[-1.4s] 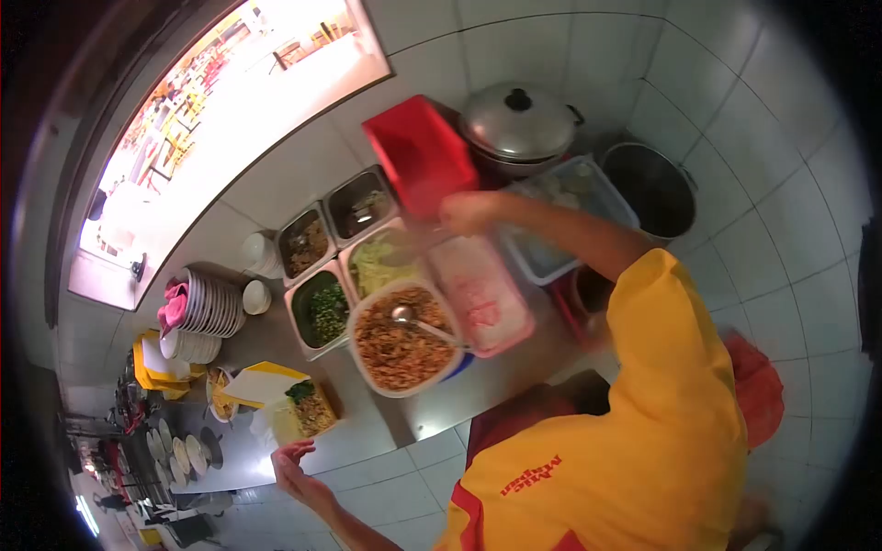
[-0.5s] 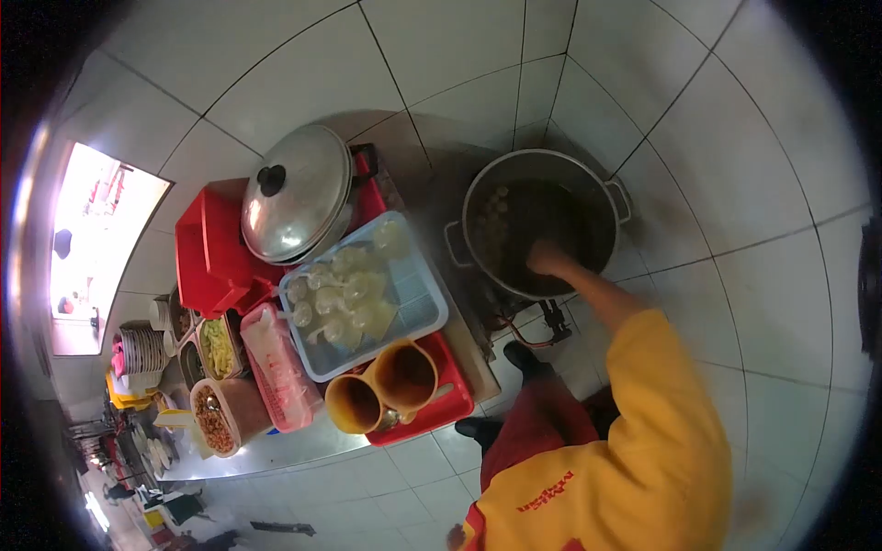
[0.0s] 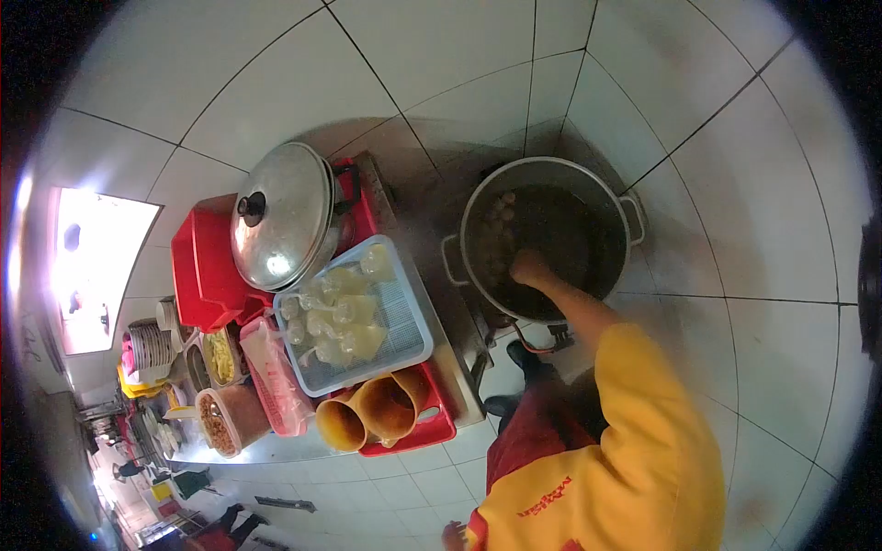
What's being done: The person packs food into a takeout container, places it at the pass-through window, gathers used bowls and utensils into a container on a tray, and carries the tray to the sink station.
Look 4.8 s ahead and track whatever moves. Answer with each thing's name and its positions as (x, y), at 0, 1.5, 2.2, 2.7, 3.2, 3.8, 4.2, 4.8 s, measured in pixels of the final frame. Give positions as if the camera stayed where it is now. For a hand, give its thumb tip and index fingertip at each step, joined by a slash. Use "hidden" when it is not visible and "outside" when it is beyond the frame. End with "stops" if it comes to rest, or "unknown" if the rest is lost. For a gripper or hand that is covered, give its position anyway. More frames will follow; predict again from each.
metal tongs: hidden (195, 456) (161, 458) (293, 459) (232, 411) (202, 368) hidden hidden
left hand: (455, 516)/(461, 516) (297, 502)/(302, 499) (198, 432)/(204, 430) (221, 459)/(210, 448) (260, 472)/(267, 469) (256, 435)/(260, 424) (256, 437)/(263, 428) (240, 460)/(242, 461)
right hand: (518, 272)/(523, 273) (188, 445)/(186, 444) (168, 472)/(158, 464) (302, 485)/(319, 480) (250, 440)/(257, 431) (201, 375)/(206, 363) (260, 486)/(260, 483) (281, 492)/(281, 489)

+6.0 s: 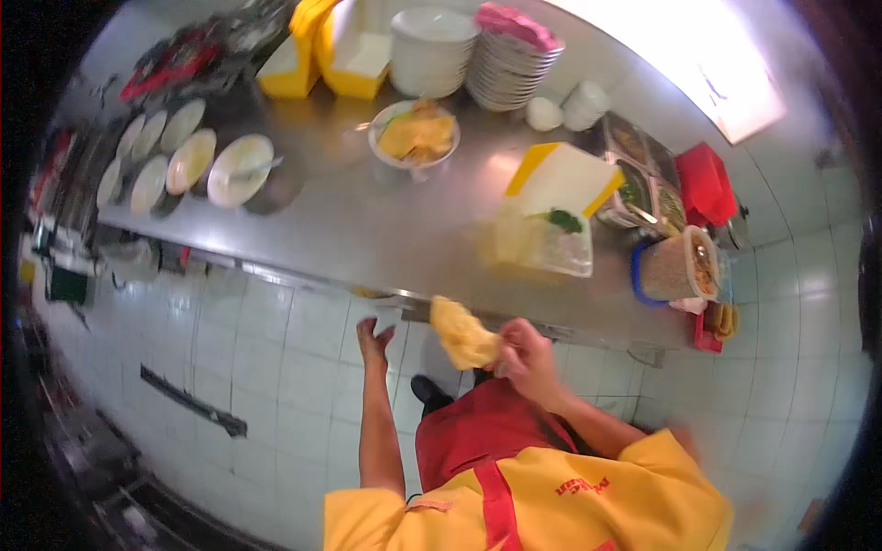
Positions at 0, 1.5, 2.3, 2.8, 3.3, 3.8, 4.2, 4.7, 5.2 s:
yellow takeout box: (555, 214) (625, 29) outside stops
yellow takeout box: (292, 58) (292, 58) (292, 58) (292, 58) (292, 58) (292, 58) (292, 58) (295, 29) (289, 61)
white bowl: (415, 135) (415, 135) (415, 135) (415, 135) (415, 135) (413, 137) (487, 177) (513, 189) (513, 189)
metal spoon: hidden hidden hidden hidden (415, 172) (415, 172) (501, 229) (528, 267) (528, 267)
metal fork: (369, 125) (369, 125) (369, 125) (369, 125) (369, 125) (369, 125) (435, 174) (467, 210) (467, 210)
fried wonton cracker: (462, 333) (633, 73) (596, 3) (596, 3) (596, 3) (596, 3) (596, 3) hidden hidden
fried wonton crackers: (415, 135) (415, 135) (415, 135) (415, 135) (415, 135) (415, 135) (489, 184) (513, 215) (513, 215)
left hand: (367, 320)/(373, 318) outside outside outside (439, 113)/(436, 110) (364, 163)/(357, 169) (301, 11)/(290, 3) (288, 12)/(285, 12) outside/(278, 2)
right hand: (503, 345)/(504, 340) (656, 90)/(638, 88) unknown

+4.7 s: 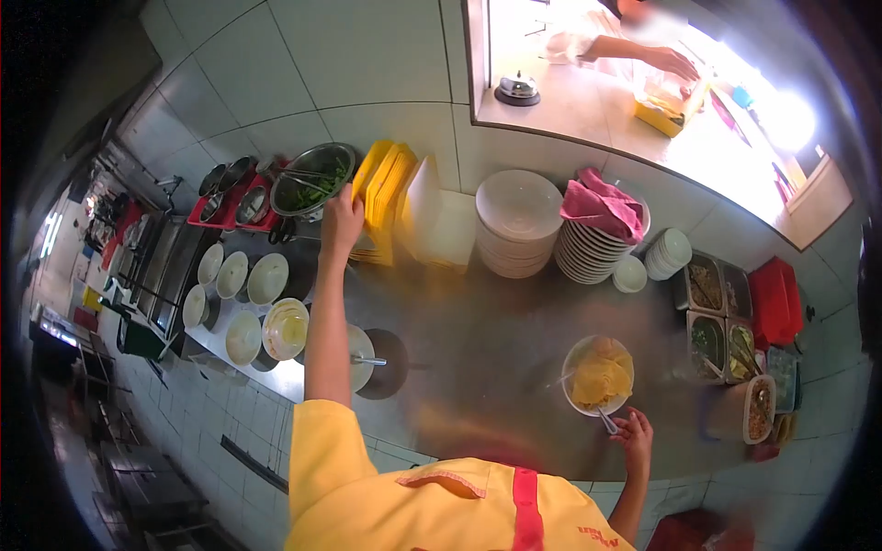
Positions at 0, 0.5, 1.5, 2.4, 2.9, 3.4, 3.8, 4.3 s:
yellow takeout box: (368, 200) (397, 337) (518, 321) stops
white bowl: (598, 376) (598, 376) (607, 392) stops
metal spoon: (606, 419) (606, 419) (606, 419) (606, 419) (606, 419) (606, 419) (587, 409) (600, 406)
metal fork: (558, 380) (558, 380) (558, 380) hidden hidden (570, 414) (595, 425) (600, 415)
fried wonton crackers: (599, 377) (599, 377) (599, 377) (589, 396) (564, 408) (532, 409) (531, 415) (540, 426)
left hand: (357, 194)/(353, 191) (359, 329)/(359, 309) (581, 419)/(571, 402) (599, 381)/(617, 379) (565, 390)/(587, 391) (535, 417)/(547, 397) (528, 414)/(542, 402) (546, 426)/(543, 409)
right hand: (635, 412)/(629, 408) (632, 418)/(635, 412) (604, 443)/(620, 429) (652, 388)/(657, 379) (648, 397)/(651, 394) (585, 406)/(594, 408) (603, 417)/(609, 419) (624, 432)/(629, 426)

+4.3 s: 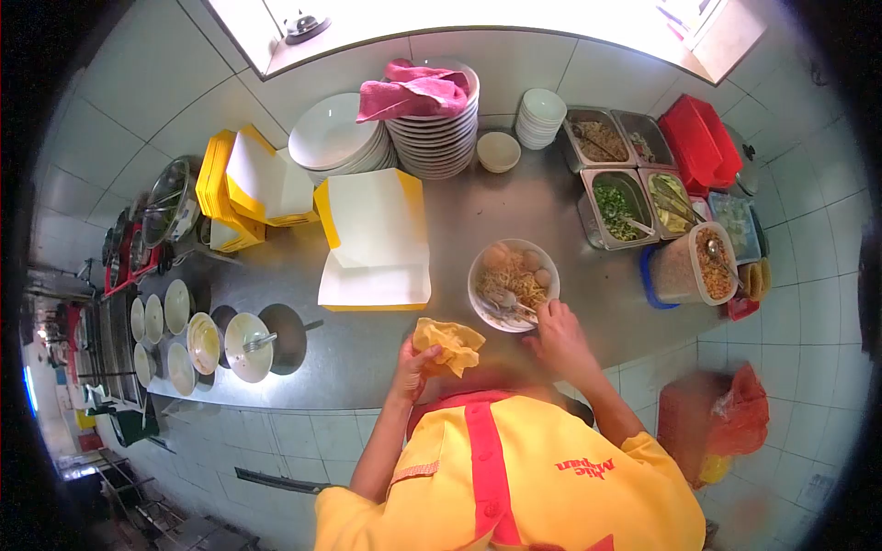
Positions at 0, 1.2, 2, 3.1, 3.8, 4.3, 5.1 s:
white bowl: (513, 285) (513, 285) (513, 285) (353, 280) (353, 266) (355, 266) (374, 260)
metal spoon: (513, 303) (514, 311) (536, 291) (359, 281) (398, 300) (384, 290) (363, 272)
metal fork: (507, 314) (509, 315) (533, 296) (358, 288) hidden hidden hidden
fried wonton crackers: (448, 344) (272, 207) (290, 197) stops
left hand: (439, 346)/(436, 327) (272, 198)/(257, 203) (479, 295)/(471, 298) (323, 262)/(333, 249) (331, 261)/(332, 241) (329, 272)/(328, 247) (334, 276)/(334, 246)
right hand: (538, 327)/(542, 319) (524, 327)/(537, 331) (564, 326)/(567, 328) (379, 285)/(395, 292) (415, 309)/(415, 310) (406, 289)/(409, 292) (389, 277)/(394, 278)

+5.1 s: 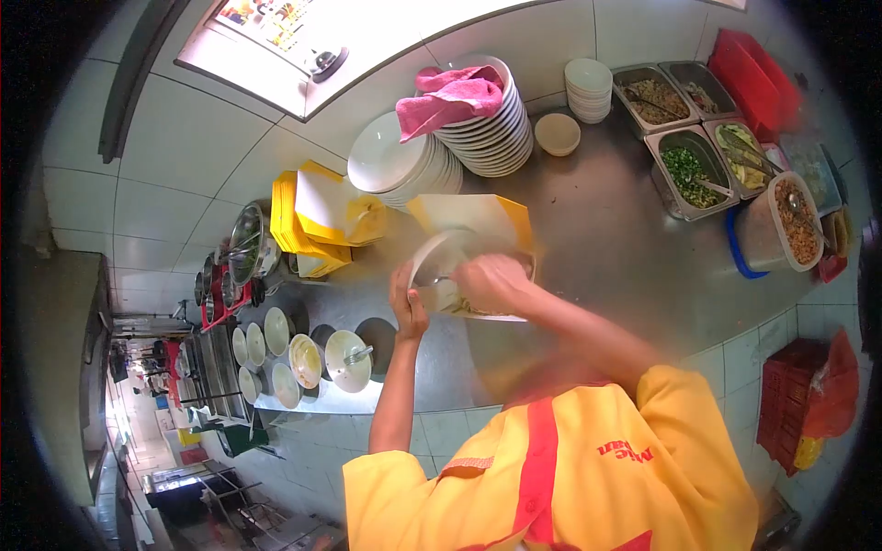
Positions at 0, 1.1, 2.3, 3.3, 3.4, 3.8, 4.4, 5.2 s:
yellow takeout box: (478, 252) (478, 252) (478, 252) (510, 251) (509, 253) (515, 246) stops
white bowl: (449, 270) (436, 264) (466, 365) (458, 353) stops
metal spoon: (444, 281) hidden (468, 354) (472, 346) stops
clear plastic sheet: hidden hidden hidden hidden hidden hidden (777, 287) (517, 276)
left hand: (413, 291)/(410, 262) (417, 283)/(414, 253) (424, 380)/(436, 366) (466, 282)/(465, 263) (470, 285)/(458, 268) (652, 264)/(630, 245) (788, 315)/(793, 279) (488, 280)/(475, 266)
right hand: (468, 283)/(474, 283) (505, 264)/(513, 259) (501, 365)/(491, 358) (849, 215)/(850, 214) (848, 195)/(847, 195) (803, 166)/(808, 171) (808, 296)/(804, 282) (538, 257)/(534, 248)

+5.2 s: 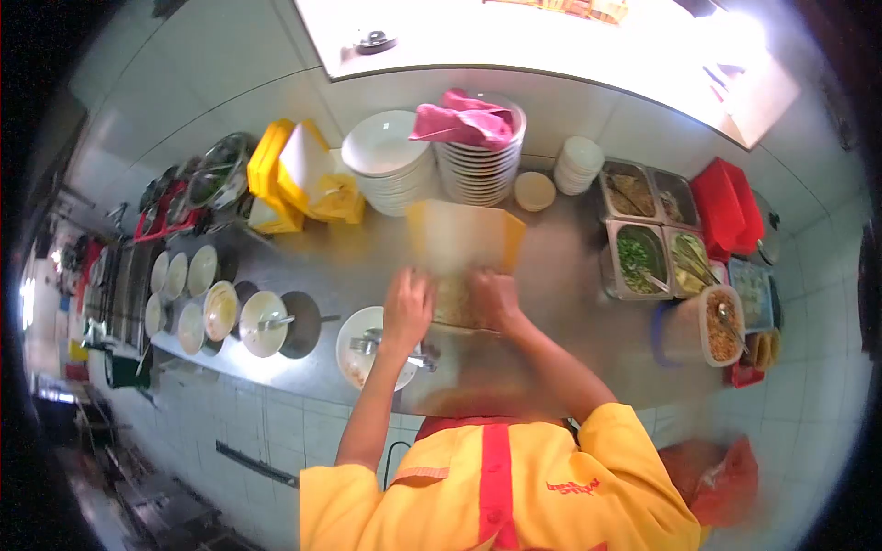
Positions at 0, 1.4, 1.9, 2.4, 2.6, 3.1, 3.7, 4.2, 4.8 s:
yellow takeout box: (463, 264) (463, 264) (463, 264) (463, 264) (463, 264) (465, 269) (444, 277) (454, 276) (460, 275)
small plastic bag of broth: hidden hidden (767, 276) (502, 295) (489, 318) (492, 304) (477, 303) (491, 303) (488, 301)
left hand: (431, 290)/(424, 273) (515, 348)/(494, 337) (511, 347)/(488, 333) (523, 362)/(502, 334) (521, 383)/(503, 350) (456, 326)/(430, 300) (424, 309)/(415, 283) (440, 295)/(433, 271) (427, 303)/(419, 279)
right hand: (478, 288)/(477, 279) (746, 286)/(747, 282) (785, 260)/(782, 261) (523, 272)/(513, 267) (447, 271)/(440, 270) (541, 324)/(541, 308) (772, 340)/(772, 334) (758, 304)/(759, 303) (721, 280)/(717, 270)

